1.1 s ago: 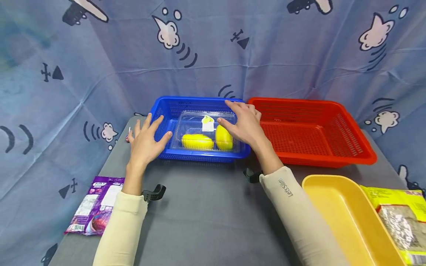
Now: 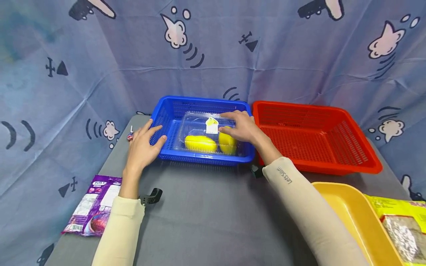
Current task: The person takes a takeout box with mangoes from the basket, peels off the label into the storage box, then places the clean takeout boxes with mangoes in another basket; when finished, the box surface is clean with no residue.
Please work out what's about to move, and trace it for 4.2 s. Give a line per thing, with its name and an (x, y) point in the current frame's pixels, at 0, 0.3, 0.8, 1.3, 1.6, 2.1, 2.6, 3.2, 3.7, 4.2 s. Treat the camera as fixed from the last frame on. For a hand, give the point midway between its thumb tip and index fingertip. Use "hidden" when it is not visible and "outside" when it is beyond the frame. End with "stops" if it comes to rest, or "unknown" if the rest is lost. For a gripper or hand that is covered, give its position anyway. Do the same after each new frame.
clear plastic takeout box with mangoes: (210, 134) (210, 134) (210, 134) (210, 134) (208, 134) (204, 134) (204, 134) (210, 127) (221, 115) (244, 125)
white and yellow sticker label: (212, 126) (212, 126) (212, 126) (212, 126) (209, 126) (204, 126) (204, 126) (207, 120) (222, 104) (247, 116)
right hand: (228, 123) (237, 123) (239, 127) (239, 127) (238, 127) (238, 128) (231, 130) (238, 121) (257, 112) (288, 125)

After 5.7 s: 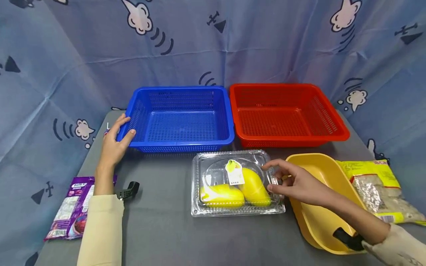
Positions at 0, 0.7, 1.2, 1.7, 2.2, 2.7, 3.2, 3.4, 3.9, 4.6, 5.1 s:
clear plastic takeout box with mangoes: (236, 183) (244, 185) stops
white and yellow sticker label: (234, 172) (243, 174) (243, 175) (243, 175) (243, 175) (243, 175) (243, 177) (244, 177) (245, 177) (265, 163) (298, 158)
left hand: (141, 124) (140, 124) (143, 120) (193, 128) (220, 161) (226, 170) stops
right hand: (272, 178) (281, 182) (284, 177) (262, 164) (247, 166) (246, 167) (247, 168) (248, 168) (252, 167) (271, 152) (306, 149)

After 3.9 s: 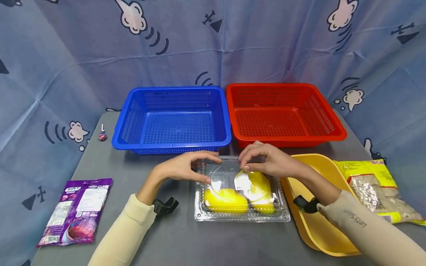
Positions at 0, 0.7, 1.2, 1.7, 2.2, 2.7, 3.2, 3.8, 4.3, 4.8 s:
white and yellow sticker label: (242, 180) (263, 165) (296, 159) (304, 172) (300, 176) stops
right hand: (250, 169) (268, 153) (304, 150) (312, 163) (308, 168) (306, 174) (305, 177) stops

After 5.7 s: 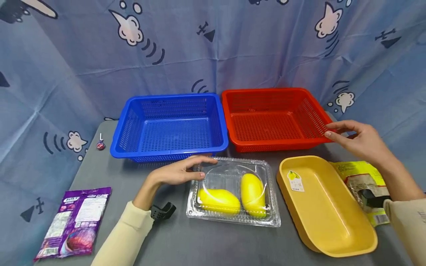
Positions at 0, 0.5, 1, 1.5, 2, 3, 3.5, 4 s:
clear plastic takeout box with mangoes: (234, 191) (233, 191) (233, 192) (230, 194) (233, 201) (230, 202) (234, 164) (265, 114)
left hand: (218, 169) (218, 170) (217, 171) (218, 168) (220, 174) (215, 171) (211, 139) (235, 99)
right hand: (333, 133) (325, 125) stops

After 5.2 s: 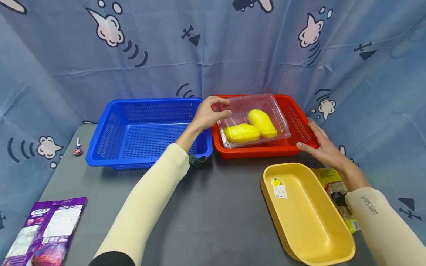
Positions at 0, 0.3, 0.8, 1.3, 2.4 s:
left hand: (237, 108) (242, 108) (245, 111) (243, 114) (240, 116)

